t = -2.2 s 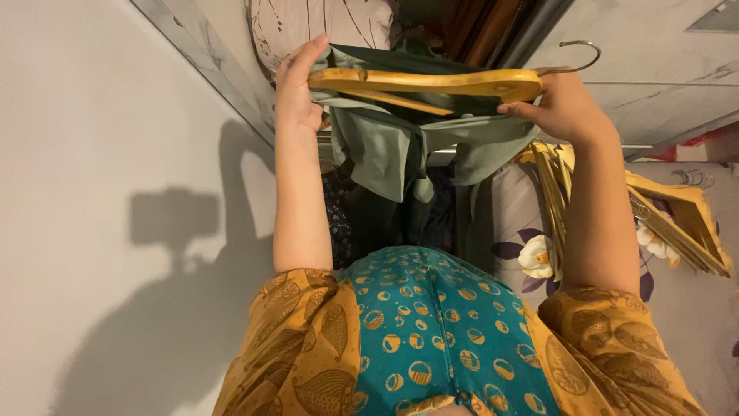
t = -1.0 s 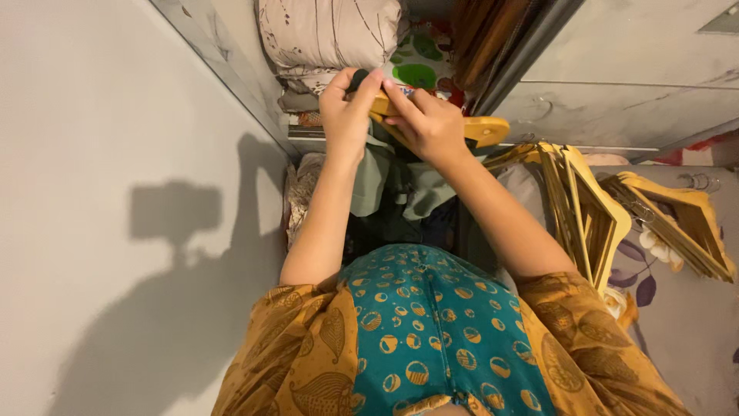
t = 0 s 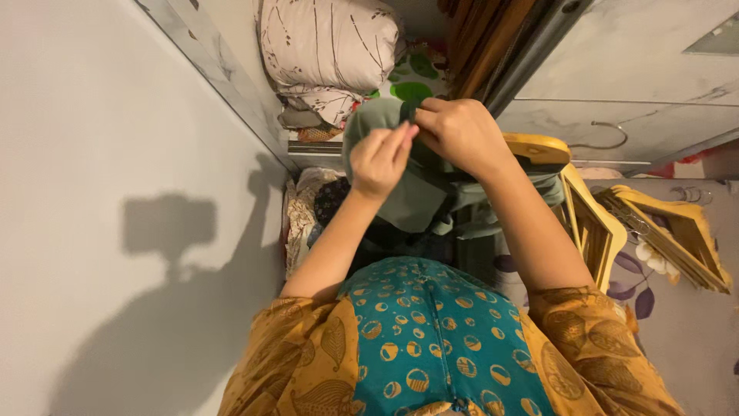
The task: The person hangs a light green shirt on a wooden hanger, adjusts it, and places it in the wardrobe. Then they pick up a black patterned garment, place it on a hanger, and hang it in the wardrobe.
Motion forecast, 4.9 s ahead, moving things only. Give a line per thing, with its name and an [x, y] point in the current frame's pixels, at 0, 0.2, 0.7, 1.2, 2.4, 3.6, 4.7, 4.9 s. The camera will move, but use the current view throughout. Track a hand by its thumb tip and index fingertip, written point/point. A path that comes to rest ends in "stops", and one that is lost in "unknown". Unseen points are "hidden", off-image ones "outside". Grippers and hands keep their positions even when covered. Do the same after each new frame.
light green shirt with dark trim: [418, 191] [444, 191] [428, 187] [449, 193] [415, 192] [405, 173] [418, 174] [433, 170]
wooden hanger: [525, 148] [529, 145] [534, 140] [543, 131] [427, 126] [396, 100] [432, 107] [475, 102]
left hand: [413, 128]/[406, 122] [427, 147]/[421, 129] [383, 153]/[378, 129] [404, 162]/[390, 137] [353, 147]/[337, 145] [361, 116]/[340, 85] [396, 119]/[382, 83] [365, 110]/[348, 87]
right hand: [419, 135]/[423, 123] [425, 142]/[429, 128] [433, 142]/[426, 130] [423, 148]/[425, 144] [484, 155]/[514, 149] [502, 139]/[534, 126] [461, 129]/[491, 117] [497, 124]/[526, 116]

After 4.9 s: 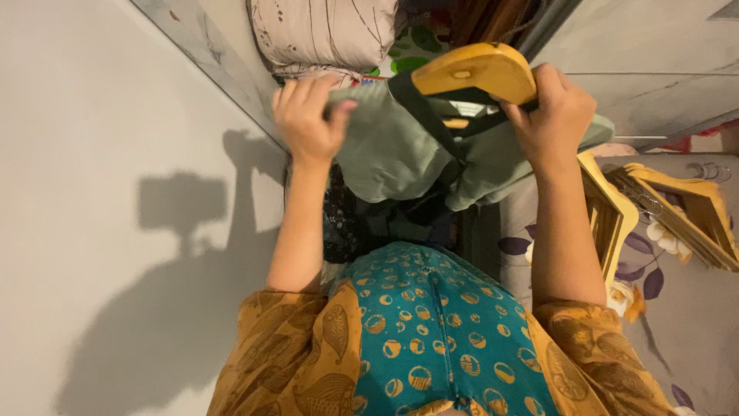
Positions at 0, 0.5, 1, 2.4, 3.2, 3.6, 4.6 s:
light green shirt with dark trim: [433, 156] [434, 156] [405, 150] [424, 148] [419, 165] [420, 165] [430, 163]
wooden hanger: [473, 79] [481, 72] [437, 56] [430, 53] hidden hidden hidden
left hand: [355, 100]/[336, 77] [320, 96]/[297, 74] [448, 150]/[398, 133] [404, 119]/[409, 127] [391, 123]/[403, 148] [392, 127]/[398, 161] [427, 140]/[419, 138]
right hand: [499, 100]/[530, 89] [520, 97]/[537, 78] [477, 90]/[497, 70] [460, 86]/[483, 70] [440, 114]/[452, 103] [422, 154]/[432, 136] [441, 129]/[442, 125]

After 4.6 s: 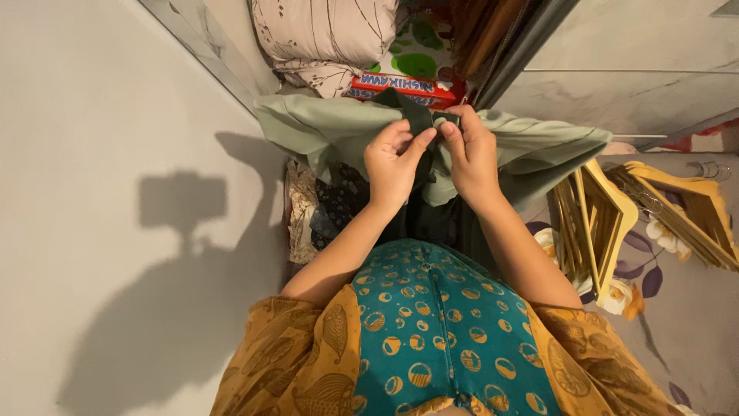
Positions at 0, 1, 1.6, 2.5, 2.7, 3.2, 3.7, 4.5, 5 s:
light green shirt with dark trim: [430, 156] [432, 158] [430, 159] [424, 158] [423, 160] [425, 167] [425, 170] stops
left hand: [429, 132]/[421, 129] [425, 135]/[419, 137] [434, 142]/[420, 130] [421, 140]/[413, 132] [425, 146]/[414, 132] [414, 150]/[418, 136] [417, 155]/[426, 134] [422, 150]/[431, 130] [429, 146]/[443, 127]
right hand: [444, 122]/[445, 117] [444, 127]/[445, 118] [440, 130]/[443, 126] [432, 146]/[436, 129] [434, 144]/[438, 129] [435, 144]/[438, 133] [436, 145]/[439, 135] [435, 145]/[439, 136] [441, 139]/[442, 133]

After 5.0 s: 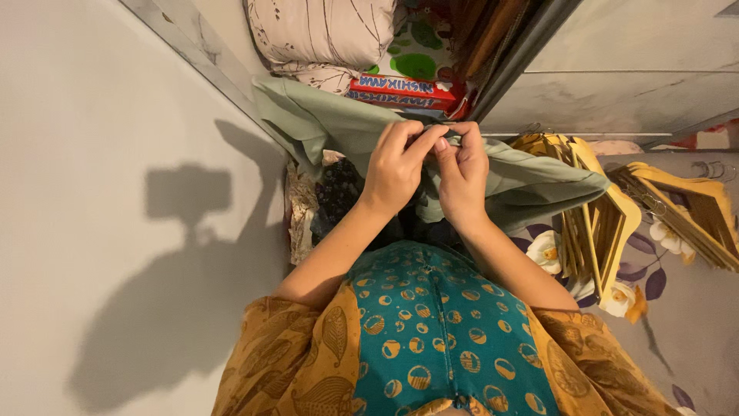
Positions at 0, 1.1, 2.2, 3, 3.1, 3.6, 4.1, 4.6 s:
light green shirt with dark trim: [430, 171] [425, 163] [417, 163] [417, 160] [416, 160] [422, 153] [417, 125] [416, 113]
left hand: [428, 145]/[442, 126] [430, 140]/[425, 117] [426, 137]/[435, 126] [411, 141]/[421, 114] [412, 137]/[420, 111] [372, 110]/[347, 90] [335, 69]/[322, 73] [335, 51]/[314, 57]
right hand: [440, 138]/[442, 131] [433, 140]/[435, 132] [431, 139]/[439, 132] [424, 138]/[439, 124] [427, 136]/[439, 122] [456, 123]/[453, 107] [427, 137]/[448, 112] [442, 137]/[444, 129]

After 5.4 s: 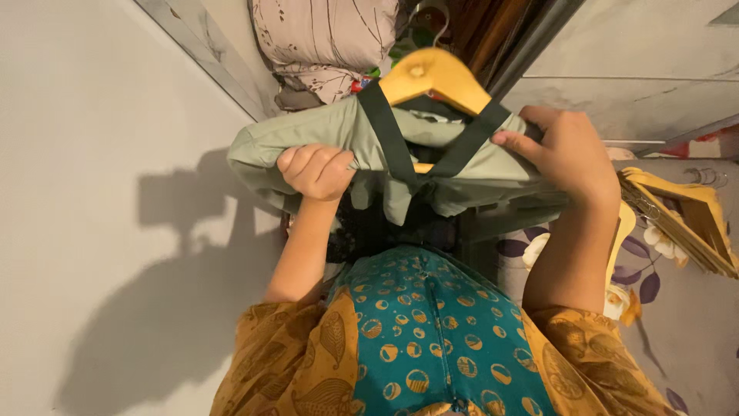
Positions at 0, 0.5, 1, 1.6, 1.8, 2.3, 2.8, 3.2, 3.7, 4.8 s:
light green shirt with dark trim: [416, 179] [432, 151] [429, 156] [422, 154] [421, 152] [423, 155] [411, 174] [426, 143] [483, 100] [446, 138]
wooden hanger: [430, 83] [460, 60] [464, 81] [458, 74] [453, 67] [450, 65] [409, 71] [423, 16] outside outside
left hand: [344, 153]/[349, 154] [315, 105]/[286, 78] [270, 114]/[279, 105] [241, 111]/[266, 116] [250, 102]/[265, 120] [401, 98]/[370, 59] [372, 107]/[337, 93] [380, 65]/[333, 57] outside [431, 37]/outside
right hand: [495, 139]/[524, 130] [531, 117]/[577, 103] [527, 121]/[580, 101] [516, 111]/[549, 88] [504, 105]/[538, 87] [494, 101]/[534, 82] [517, 106]/[563, 95] [443, 163]/[446, 169] [458, 99]/[453, 94] [570, 68]/[614, 27]

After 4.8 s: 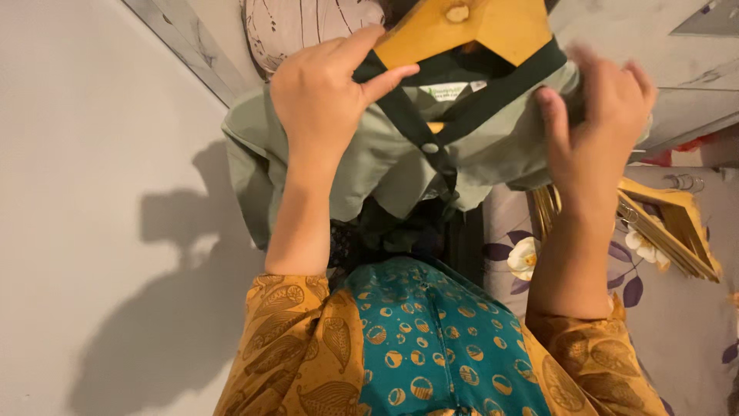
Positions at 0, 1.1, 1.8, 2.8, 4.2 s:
light green shirt with dark trim: [430, 162] [430, 207] [479, 183] [462, 191] [471, 188]
wooden hanger: [468, 32] [430, 118] [495, 139] [514, 31] [516, 32]
left hand: [412, 68]/[372, 29] [367, 166]/[333, 153] [397, 89]/[352, 61] [390, 94]/[347, 75] [401, 91]/[351, 78]
right hand: [542, 96]/[580, 59] [488, 153]/[515, 138] [636, 119]/[679, 89] [583, 107]/[635, 77] [598, 117]/[646, 59]

